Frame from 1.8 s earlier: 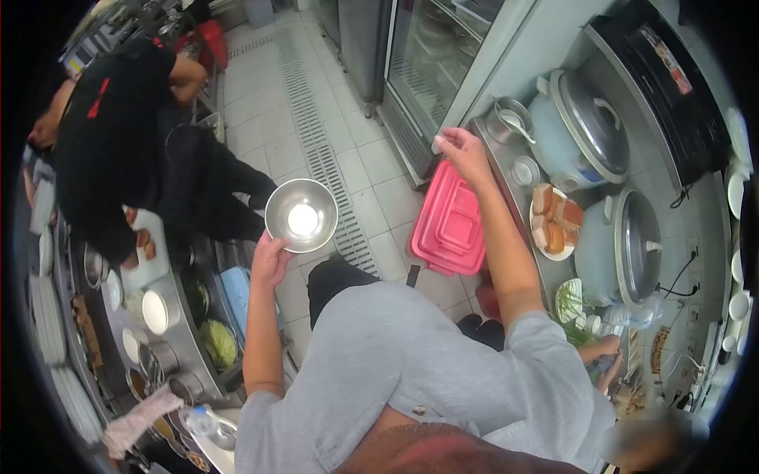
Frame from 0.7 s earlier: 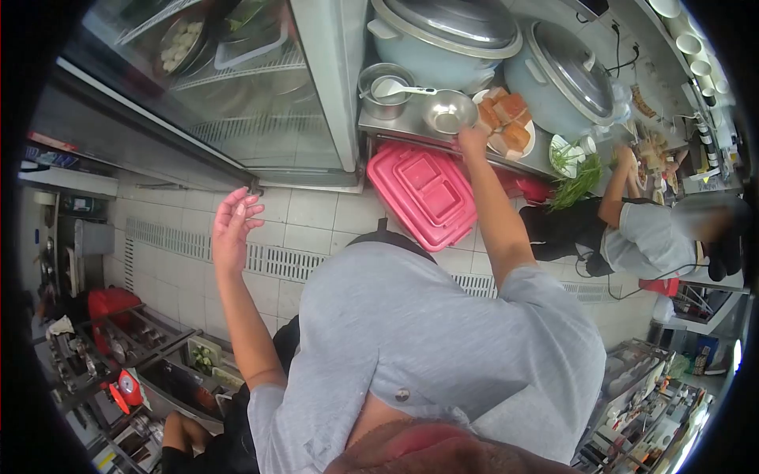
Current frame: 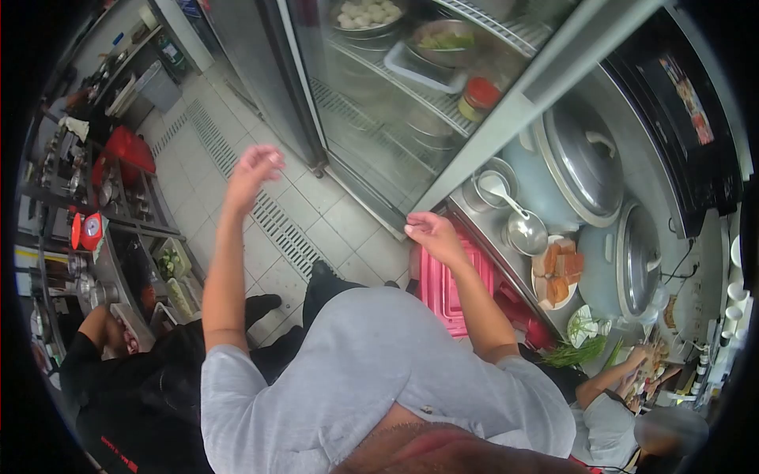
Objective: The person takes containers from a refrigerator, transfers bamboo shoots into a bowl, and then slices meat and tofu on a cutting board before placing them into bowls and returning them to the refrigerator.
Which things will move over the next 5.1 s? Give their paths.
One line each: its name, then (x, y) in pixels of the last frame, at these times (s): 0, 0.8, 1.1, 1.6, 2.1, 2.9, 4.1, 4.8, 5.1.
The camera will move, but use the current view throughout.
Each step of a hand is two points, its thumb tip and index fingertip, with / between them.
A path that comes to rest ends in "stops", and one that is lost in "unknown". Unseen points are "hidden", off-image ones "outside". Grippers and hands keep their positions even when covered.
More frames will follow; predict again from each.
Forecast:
glass refrigerator door: (415, 95) (415, 95) (394, 46) (434, 44) (184, 67) (155, 56) (149, 4) stops
yellow-lidded container of green liquid: hidden hidden hidden hidden outside outside (223, 41) (196, 73) (205, 80)
left hand: (274, 156)/(276, 150) outside (253, 25)/(259, 6) (435, 138)/(417, 41) (165, 295)/(110, 185) (52, 205)/(41, 195) (184, 72)/(243, 39) (161, 100)/(220, 67) (171, 102)/(226, 79)
right hand: (406, 229)/(411, 216) (468, 145)/(503, 148) (466, 134)/(503, 136) (470, 185)/(477, 181) (368, 130)/(381, 102) outside outside outside outside

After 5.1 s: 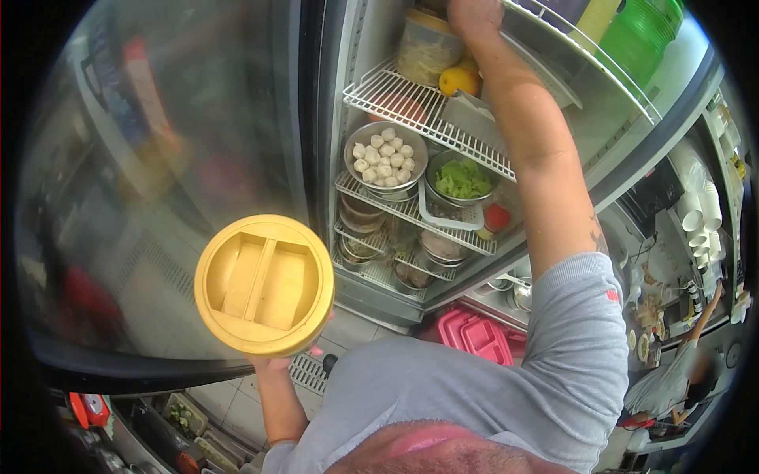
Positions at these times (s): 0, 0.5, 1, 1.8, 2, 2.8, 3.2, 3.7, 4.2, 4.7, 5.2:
yellow-lidded container of green liquid: (266, 288) (275, 293) (280, 281) (320, 137) (359, 96) (385, 70) (433, 75) hidden hidden hidden hidden
clear bamboo shoot container: (427, 56) (427, 56) (425, 57) (523, 200) (530, 252) (529, 255) (503, 277) (416, 296) (439, 327) (477, 327) (469, 327)
yellow container lid: (432, 24) (432, 24) (429, 19) (550, 142) (564, 213) (557, 219) (529, 240) (438, 288) (507, 327) (541, 319) (540, 288)
left hand: (235, 327)/(277, 274) (237, 340)/(265, 286) (241, 335)/(260, 285) (258, 189)/(321, 145) (302, 129)/(350, 105) (360, 94)/(373, 93) (399, 104)/(377, 83) (375, 287)/(399, 274) (430, 312)/(440, 308) (464, 315)/(479, 312) (448, 322)/(467, 316)
right hand: outside (467, 22)/(469, 18) (413, 31)/(434, 18) (566, 205)/(586, 169) (566, 274)/(592, 244) (559, 275)/(579, 246) (527, 290)/(545, 265) (443, 335)/(461, 317) (503, 335)/(507, 328) (541, 325)/(545, 312) (542, 289)/(541, 288)

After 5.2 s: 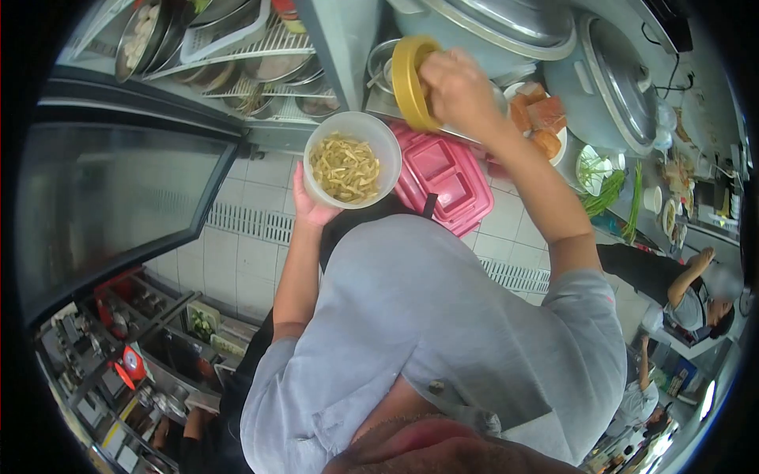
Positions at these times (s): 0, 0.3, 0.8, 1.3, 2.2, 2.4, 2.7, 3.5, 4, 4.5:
clear bamboo shoot container: (352, 160) (352, 164) (378, 168) (402, 132) (364, 148) (366, 147) (378, 155) (371, 153) (387, 142) (349, 153)
yellow container lid: (416, 83) (400, 58) (415, 63) (415, 63) (415, 63) (415, 63) (415, 63) (415, 63) (415, 63) (404, 62)
handful of bamboo shoots: hidden hidden hidden (422, 122) (469, 104) stops
left hand: (296, 162)/(336, 146) (289, 165)/(330, 146) (323, 155)/(358, 147) (347, 123)/(387, 119) (305, 149)/(343, 134) (309, 144)/(347, 131) (324, 146)/(360, 138) (311, 150)/(348, 137) (329, 136)/(369, 129) (291, 162)/(326, 142)
right hand: (435, 86)/(430, 83) (400, 58)/(395, 48) (368, 199)/(354, 183) (423, 141)/(411, 122) (461, 94)/(460, 89) (388, 158)/(382, 140) (383, 187)/(375, 175) (489, 96)/(489, 93) (395, 167)/(390, 155) (418, 80)/(406, 68)

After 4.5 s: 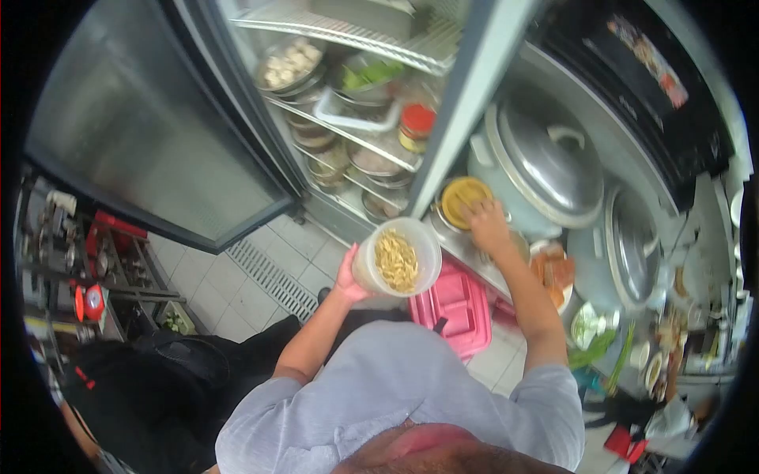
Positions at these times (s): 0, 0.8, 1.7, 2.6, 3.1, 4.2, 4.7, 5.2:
clear bamboo shoot container: (397, 257) (347, 246) (288, 9) stops
yellow container lid: (466, 203) (337, 242) hidden hidden hidden hidden hidden hidden
steel bowl of green lettuce: (369, 76) (369, 76) (369, 76) (375, 55) (378, 70) stops
left hand: (352, 243)/(384, 241) (296, 229)/(335, 218) (234, 57)/(243, 58) (255, 158)/(264, 150) (224, 252)/(229, 252) (170, 255)/(184, 257) (184, 246)/(198, 249) (201, 218)/(212, 218)
right hand: (471, 220)/(465, 207) (361, 297)/(338, 265) outside (354, 79)/(368, 71) (354, 97)/(364, 88) (366, 37)/(379, 30) (368, 34)/(381, 28) (373, 34)/(385, 29)

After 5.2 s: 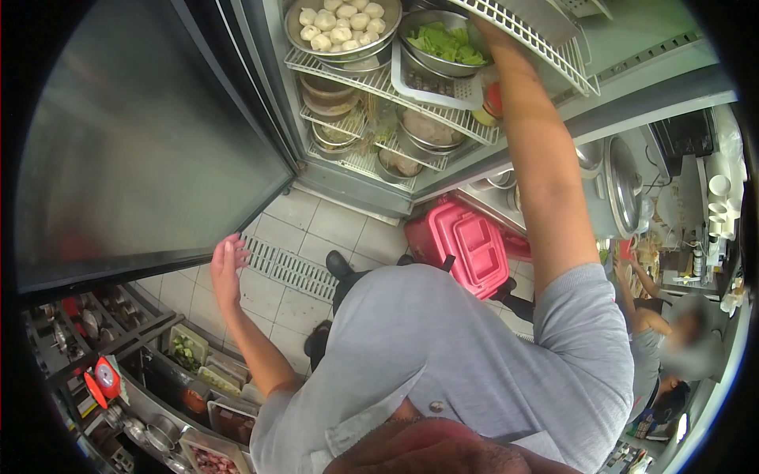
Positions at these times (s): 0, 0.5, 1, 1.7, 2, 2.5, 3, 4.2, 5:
glass refrigerator door: (142, 148) (142, 148) (139, 161) (190, 244) (151, 282) stops
steel bowl of white fish balls: (342, 24) (342, 24) (342, 24) (342, 24) (342, 24) (341, 18) (334, 8) (330, 38) (323, 51)
steel bowl of tofu: hidden hidden hidden hidden hidden (328, 57) (328, 52) (333, 162) (319, 123)
left hand: (225, 242)/(234, 235) (100, 334)/(100, 314) unknown
right hand: outside (457, 24)/(460, 14) (440, 207)/(443, 192) (502, 244)/(502, 239) (476, 209)/(476, 183) (381, 62)/(380, 63) (365, 56)/(368, 57) (365, 77)/(364, 80) (346, 59)/(360, 52)

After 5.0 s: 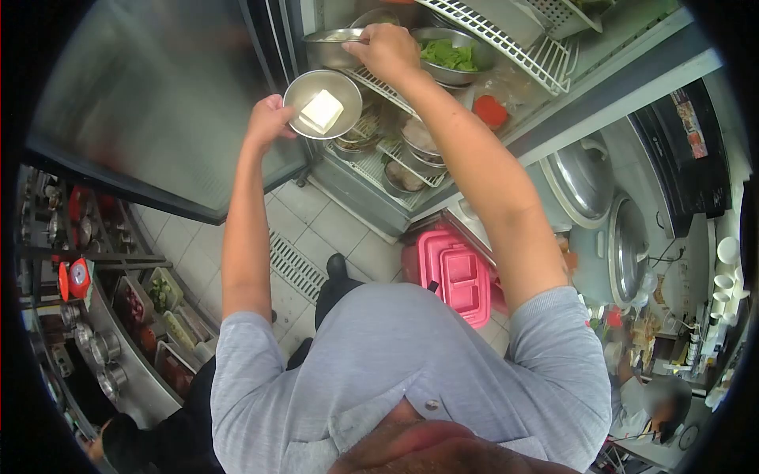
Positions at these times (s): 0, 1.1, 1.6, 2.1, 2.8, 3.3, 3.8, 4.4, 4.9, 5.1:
glass refrigerator door: (154, 95) (154, 95) (185, 142) (192, 131) (190, 122) (192, 177) (387, 144) (432, 56) (398, 40) (398, 40)
steel bowl of tofu: (323, 104) (348, 178) (479, 256) (505, 196) (501, 196) (501, 196) (501, 196) (501, 196) hidden hidden
left hand: (295, 108)/(288, 113) (312, 179)/(301, 179) unknown
right hand: (345, 49)/(361, 48) (369, 193)/(369, 194) (489, 274)/(485, 268) (513, 210)/(506, 215) (440, 261)/(441, 270) (432, 264)/(436, 268) (446, 287)/(448, 292) (307, 178)/(308, 155) (235, 85)/(239, 65) (227, 96)/(228, 81)

